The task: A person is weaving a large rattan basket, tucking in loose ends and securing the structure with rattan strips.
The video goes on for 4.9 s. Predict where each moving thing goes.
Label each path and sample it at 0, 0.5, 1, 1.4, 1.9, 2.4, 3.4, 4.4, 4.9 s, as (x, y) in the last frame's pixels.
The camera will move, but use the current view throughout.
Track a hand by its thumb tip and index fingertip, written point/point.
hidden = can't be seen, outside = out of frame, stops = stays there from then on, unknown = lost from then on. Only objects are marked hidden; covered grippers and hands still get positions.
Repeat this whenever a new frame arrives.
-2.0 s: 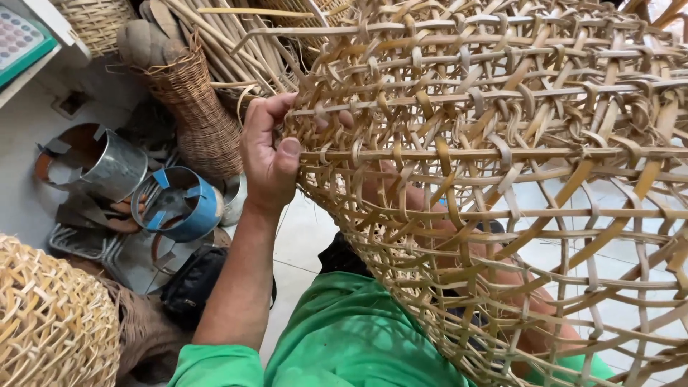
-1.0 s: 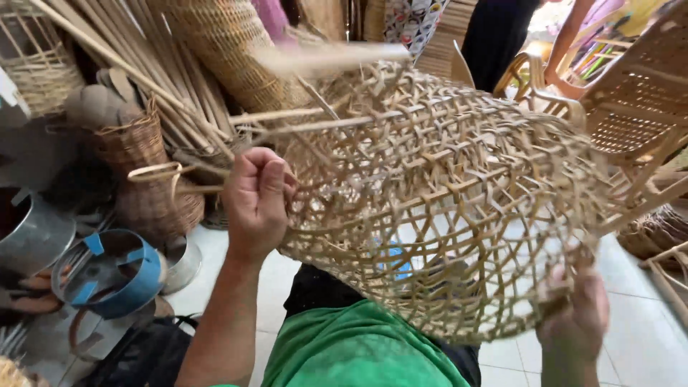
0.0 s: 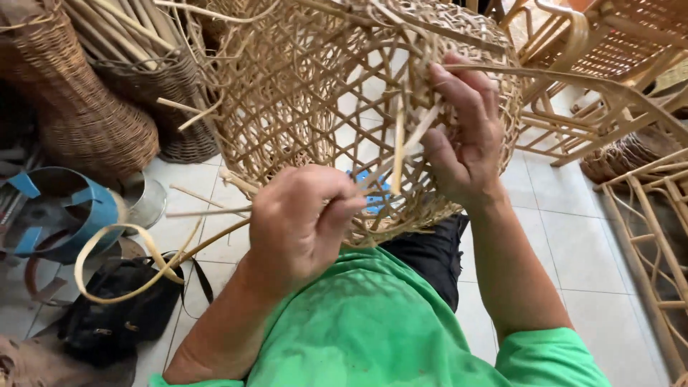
large open-weave rattan basket: (355, 118) (363, 106) (337, 109) (340, 109) (414, 86) (415, 83) (379, 75) (400, 101) (372, 119)
left hand: (356, 204)/(350, 194) (310, 283)/(336, 228) (286, 219)/(333, 225) (279, 194)/(343, 209) (415, 117)/(432, 164) (534, 93)/(460, 134) (390, 223)/(399, 245) (388, 181)/(357, 209) (347, 134)/(349, 169)
right hand: (433, 129)/(438, 70) (447, 123)/(443, 73) (438, 132)/(451, 62) (398, 144)/(420, 62) (481, 86)/(493, 13) (488, 92)/(507, 17) (430, 201)/(496, 3) (394, 110)/(364, 47) (371, 81)/(372, 35)

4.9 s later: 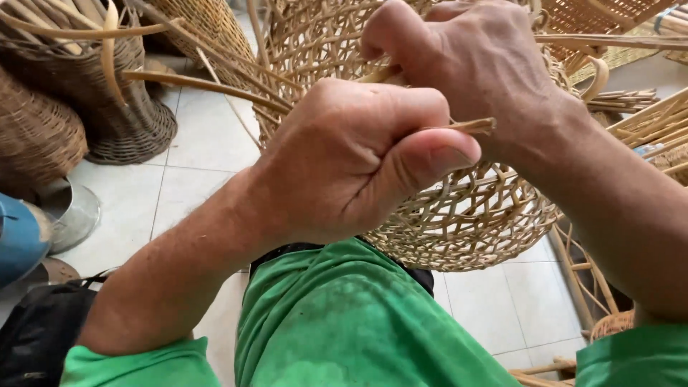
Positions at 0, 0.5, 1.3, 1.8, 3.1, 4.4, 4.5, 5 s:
large open-weave rattan basket: (403, 124) (449, 105) (505, 95) (579, 84) (481, 89) (424, 93) (424, 94) (453, 56)
left hand: (455, 149)/(408, 180) (416, 144)/(423, 176) (494, 174)/(522, 154) (662, 194)/outside (461, 205)/(426, 132) (449, 194)/(453, 93) (449, 191)/(451, 96) (457, 242)/(453, 152)
right hand: (377, 81)/(382, 34) (475, 86)/(477, 60) (568, 100)/(541, 95) outside/(647, 91) (541, 83)/(533, 91) (484, 106)/(487, 73) (486, 103)/(488, 73) (605, 201)/(660, 72)

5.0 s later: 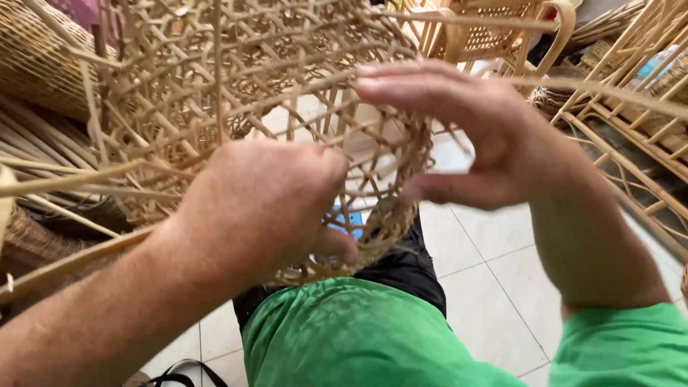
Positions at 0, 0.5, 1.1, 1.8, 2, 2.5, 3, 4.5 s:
large open-weave rattan basket: (274, 124) (287, 128) (318, 138) (327, 133) (335, 133) (325, 143) (310, 140) (289, 141)
left hand: (355, 263)/(318, 190) (343, 284)/(306, 205) (317, 292)/(295, 182) (365, 183)/(375, 176) (342, 173)/(341, 180) (333, 154)/(339, 175) (364, 157)/(345, 97) (354, 187)/(332, 152)
right hand: (404, 197)/(371, 93) (482, 178)/(478, 168) (389, 154)/(367, 85) (418, 129)/(368, 104) (402, 126)/(355, 103) (401, 138)/(355, 110) (408, 124)/(371, 91) (355, 174)/(318, 102)

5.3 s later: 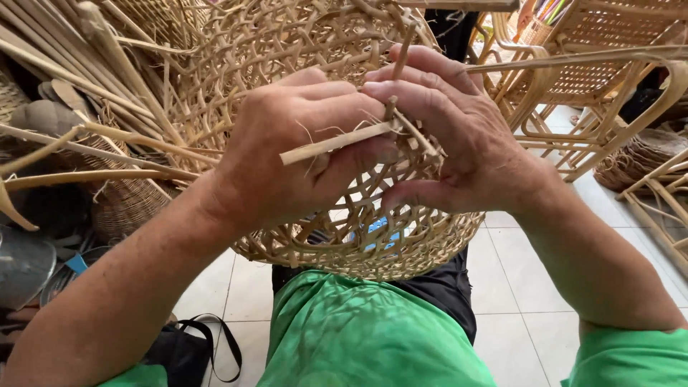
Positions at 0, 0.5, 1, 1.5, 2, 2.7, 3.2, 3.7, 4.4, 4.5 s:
large open-weave rattan basket: (328, 129) (338, 125) (351, 132) (326, 124) (342, 124) (339, 118) (347, 118) (357, 120) (349, 121) (347, 122)
left hand: (396, 150)/(383, 136) (381, 152)/(370, 139) (402, 133)/(417, 103) (395, 124)/(383, 82) (391, 114)/(381, 105) (401, 113)/(382, 69) (387, 113)/(366, 99) (419, 211)/(404, 197) (399, 238)/(364, 156) (400, 233)/(366, 157)
right hand: (384, 208)/(375, 91) (384, 203)/(372, 91) (397, 187)/(392, 83) (429, 117)/(414, 101) (421, 112)/(406, 96) (391, 172)/(416, 86) (384, 146)/(389, 76) (380, 145)/(380, 88) (363, 160)/(378, 102) (363, 160)/(378, 101)

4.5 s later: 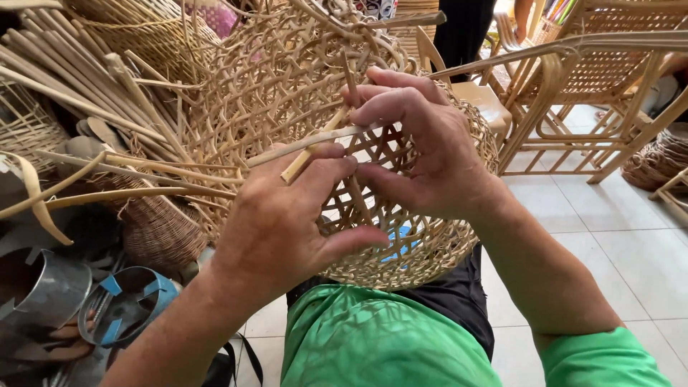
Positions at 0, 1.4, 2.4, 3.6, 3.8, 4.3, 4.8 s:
large open-weave rattan basket: (333, 140) (338, 142) (330, 148) (307, 156) (309, 154) (301, 148) (314, 146)
left hand: (389, 243)/(355, 171) (367, 189)/(334, 148) (351, 130)/(328, 136) (345, 140)/(335, 142) (353, 150)/(329, 139) (330, 147)/(334, 152) (356, 165)/(347, 136)
right hand: (350, 174)/(361, 119) (349, 157)/(356, 98) (341, 140)/(331, 84) (362, 190)/(351, 123) (374, 193)/(351, 123) (364, 128)/(370, 89) (371, 183)/(348, 99)

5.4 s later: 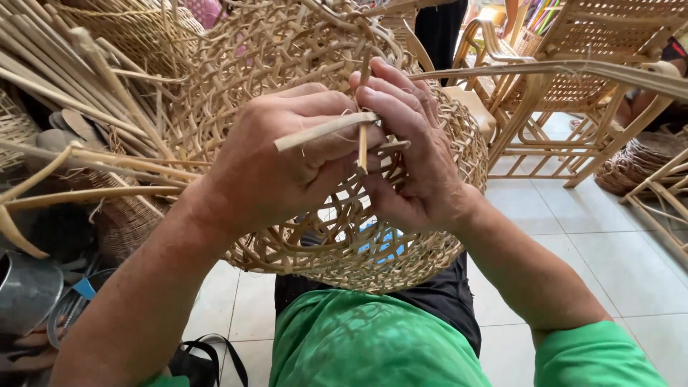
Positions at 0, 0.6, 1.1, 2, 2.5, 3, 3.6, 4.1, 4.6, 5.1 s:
large open-weave rattan basket: (328, 140) (338, 141) (337, 142) (324, 134) (318, 136) (317, 140) (317, 151) (312, 149) (322, 139) (326, 141)
left hand: (370, 138)/(375, 136) (397, 133)/(389, 127) (407, 140)/(401, 119) (415, 221)/(403, 177) (414, 235)/(403, 189) (406, 236)/(403, 177) (405, 225)/(388, 180) (392, 217)/(379, 170) (400, 234)/(397, 188) (395, 237)/(395, 192)
right hand: (371, 177)/(365, 96) (374, 146)/(375, 84) (405, 135)/(401, 88) (446, 178)/(446, 155) (457, 148)/(442, 164) (442, 178)/(482, 151) (421, 170)/(437, 124) (410, 168)/(419, 130) (454, 190)/(454, 165) (446, 211)/(457, 192)

